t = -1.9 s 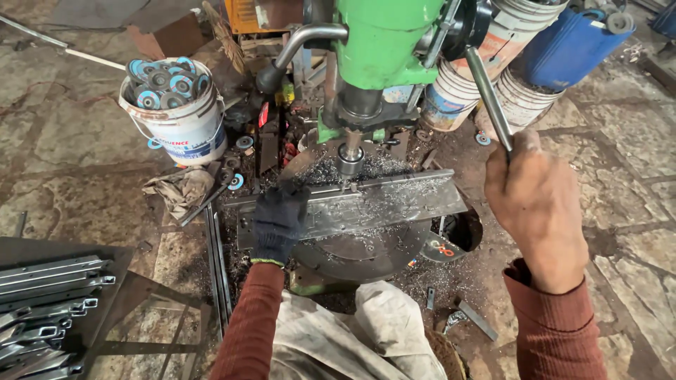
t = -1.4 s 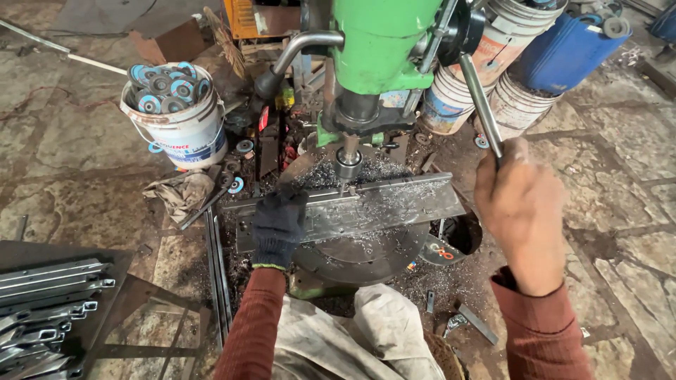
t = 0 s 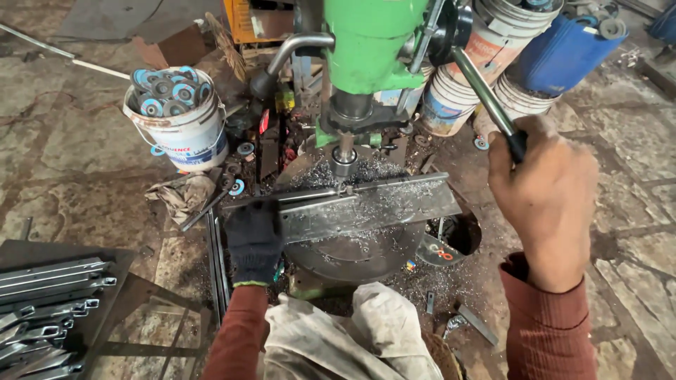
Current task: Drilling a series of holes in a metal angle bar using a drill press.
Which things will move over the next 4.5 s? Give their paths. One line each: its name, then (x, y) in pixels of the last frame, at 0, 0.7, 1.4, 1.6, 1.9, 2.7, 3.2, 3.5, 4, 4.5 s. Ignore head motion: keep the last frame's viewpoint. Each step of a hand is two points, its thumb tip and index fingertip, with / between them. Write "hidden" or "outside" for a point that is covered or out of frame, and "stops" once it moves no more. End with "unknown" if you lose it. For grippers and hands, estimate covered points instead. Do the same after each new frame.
drill press feed lever: (489, 101) (485, 103) (464, 117) (459, 118) (452, 117) (491, 100) (491, 102) (489, 101) (483, 111) (465, 119)
square metal tube: (293, 205) (323, 197) (325, 200) (322, 200) (321, 198) (302, 225) (283, 221) (283, 209) (297, 207) (299, 207)
left hand: (275, 214)/(273, 197) (309, 209)/(310, 202) (310, 207)/(311, 195) (310, 208)/(310, 196) (312, 206)/(311, 194) (297, 228)/(285, 218) (275, 225)/(268, 212) (279, 214)/(272, 197) (294, 210)/(295, 200) (298, 212)/(297, 205)
right hand: (496, 136)/(515, 143) (492, 150)/(507, 144) (460, 158)/(472, 161) (456, 158)/(468, 157) (443, 156)/(455, 155) (504, 132)/(521, 134) (502, 133)/(520, 136) (499, 133)/(516, 137) (491, 152)/(508, 148) (466, 163)/(482, 157)

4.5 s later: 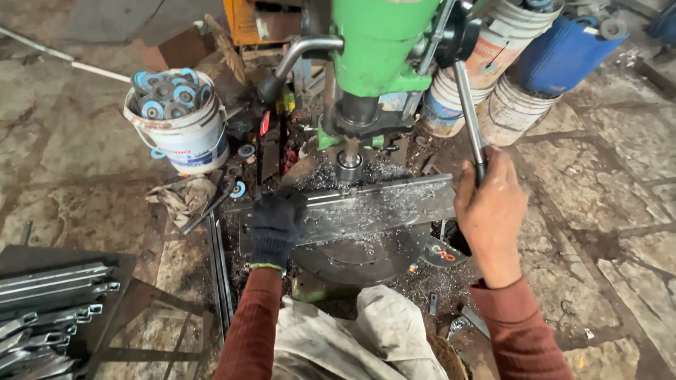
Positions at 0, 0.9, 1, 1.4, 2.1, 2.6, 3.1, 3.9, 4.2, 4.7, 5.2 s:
drill press feed lever: (471, 119) (497, 115) (496, 112) (497, 113) (492, 114) (493, 115) (494, 114) (489, 115) (490, 112) (489, 115) (478, 122)
square metal tube: (303, 205) (317, 208) (321, 205) (324, 210) (329, 203) stops
left hand: (303, 210)/(301, 203) (316, 213)/(318, 207) (315, 211)/(318, 203) (322, 214)/(319, 203) (321, 211)/(320, 200) (323, 208)/(317, 199) (323, 209)/(321, 199) (327, 206)/(324, 202) (323, 210)/(323, 205) (326, 210)/(326, 205) (326, 207)/(328, 201)
right hand: (471, 163)/(487, 157) (506, 149)/(521, 148) (508, 151)/(522, 145) (506, 152)/(523, 146) (500, 155)/(517, 142) (501, 157)/(518, 144) (501, 156)/(517, 144) (496, 160)/(510, 148) (500, 154)/(514, 148) (496, 157)/(508, 144) (479, 164)/(492, 149)

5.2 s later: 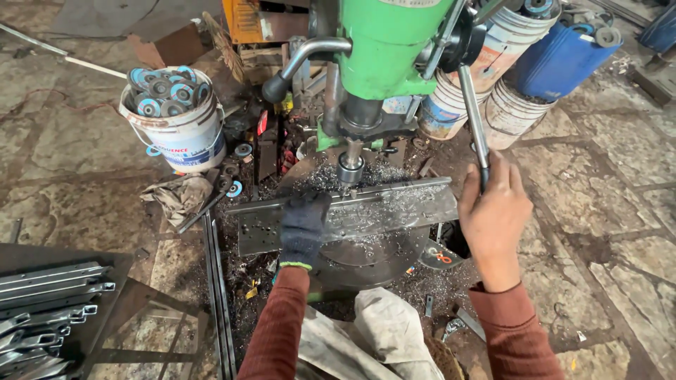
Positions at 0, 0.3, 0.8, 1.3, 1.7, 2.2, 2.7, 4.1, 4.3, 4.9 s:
drill press feed lever: (475, 123) (488, 119) (501, 113) (503, 109) (511, 101) (507, 96) stops
square metal tube: (328, 203) (327, 205) (327, 205) (326, 204) (329, 239) (388, 279) (396, 287) (403, 296) (404, 296) (368, 260)
left hand: (321, 207)/(323, 201) (319, 209)/(319, 202) (321, 211)/(318, 204) (329, 211)/(319, 200) (324, 247)/(316, 235) (375, 299)/(367, 271) (379, 308)/(373, 279) (374, 305)/(387, 287) (371, 310)/(387, 287) (364, 276)/(360, 245)
right hand: (476, 165)/(489, 150) (496, 161)/(511, 146) (510, 149)/(524, 142) (515, 148)/(527, 140) (527, 132)/(537, 124) (525, 128)/(534, 122) (519, 124)/(530, 119) (517, 127)/(527, 121) stops

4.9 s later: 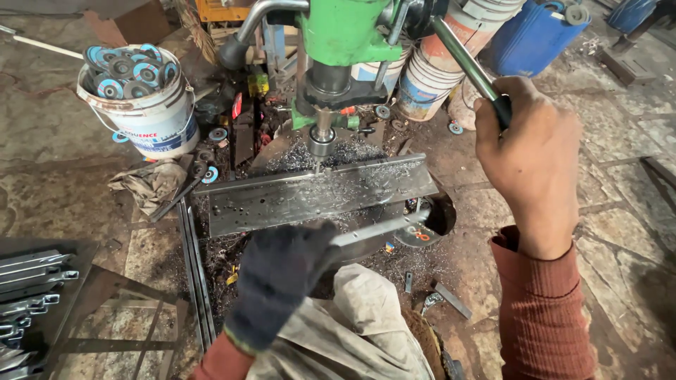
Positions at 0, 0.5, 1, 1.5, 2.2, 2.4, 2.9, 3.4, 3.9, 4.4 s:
drill press feed lever: (470, 69) (474, 74) (464, 85) (446, 93) (477, 67) (485, 63) (487, 63) (488, 65) (484, 65) (479, 70)
square metal tube: (340, 241) (308, 186) (308, 184) (307, 183) (305, 206) (335, 232) (377, 274) (393, 285) (364, 280) (202, 236)
left hand: (337, 256)/(332, 226) (305, 192)/(302, 185) (305, 185)/(304, 176) (310, 191)/(306, 180) (307, 217)/(294, 215) (325, 242)/(315, 231) (356, 285)/(357, 254) (363, 306)/(365, 263) (348, 303)/(344, 273) (248, 240)/(228, 217)
right hand: (482, 102)/(495, 95) (486, 109)/(498, 99) (469, 129)/(483, 111) (442, 140)/(457, 123) (491, 98)/(503, 93) (499, 96)/(510, 90) (505, 97)/(517, 90) (505, 96)/(517, 85) (498, 96)/(512, 85) (493, 103)/(505, 91)

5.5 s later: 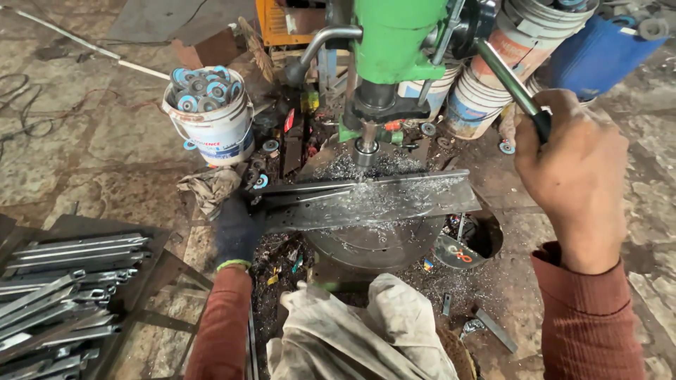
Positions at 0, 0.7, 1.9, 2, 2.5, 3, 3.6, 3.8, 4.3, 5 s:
drill press feed lever: (513, 87) (507, 88) (480, 113) (476, 112) (512, 91) (509, 86) (518, 77) (519, 80) stops
square metal tube: (293, 202) (316, 192) (321, 194) (320, 195) (317, 199) (319, 203) (331, 214) (350, 245) (388, 273) (331, 230)
left hand: (265, 205)/(249, 194) (320, 198)/(325, 176) (326, 197)/(325, 194) (325, 198)/(325, 191) (328, 199)/(324, 186) (317, 196)/(317, 192) (333, 221)/(333, 205) (350, 245)/(363, 233) (381, 279)/(400, 262) (333, 232)/(346, 210)
right hand: (524, 117)/(537, 102) (517, 125)/(531, 116) (474, 153)/(490, 140) (468, 152)/(485, 138) (525, 121)/(538, 112) (524, 116)/(535, 110) (526, 111)/(541, 99) (527, 115)/(542, 104) stops

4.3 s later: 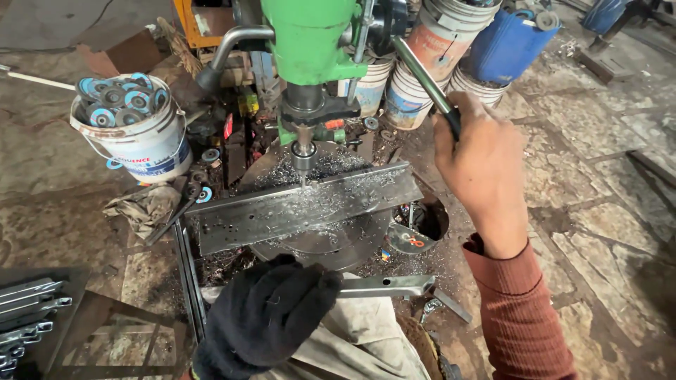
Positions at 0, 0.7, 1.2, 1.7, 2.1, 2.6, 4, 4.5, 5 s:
drill press feed lever: (428, 84) (426, 84) (417, 88) (417, 92) (411, 100) (401, 108) hidden hidden (430, 91)
square metal tube: (319, 289) (268, 246) (262, 206) (264, 203) (261, 206) (262, 205) hidden hidden hidden
left hand: (314, 296)/(329, 277) (271, 248)/(282, 223) (271, 209)/(272, 202) (269, 207)/(271, 194) (270, 204)/(274, 193) (274, 204)/(272, 198) unknown
right hand: (437, 118)/(450, 105) (436, 118)/(449, 105) (430, 125)/(440, 110) (429, 134)/(436, 115) (421, 139)/(432, 120) (405, 150)/(419, 130) unknown

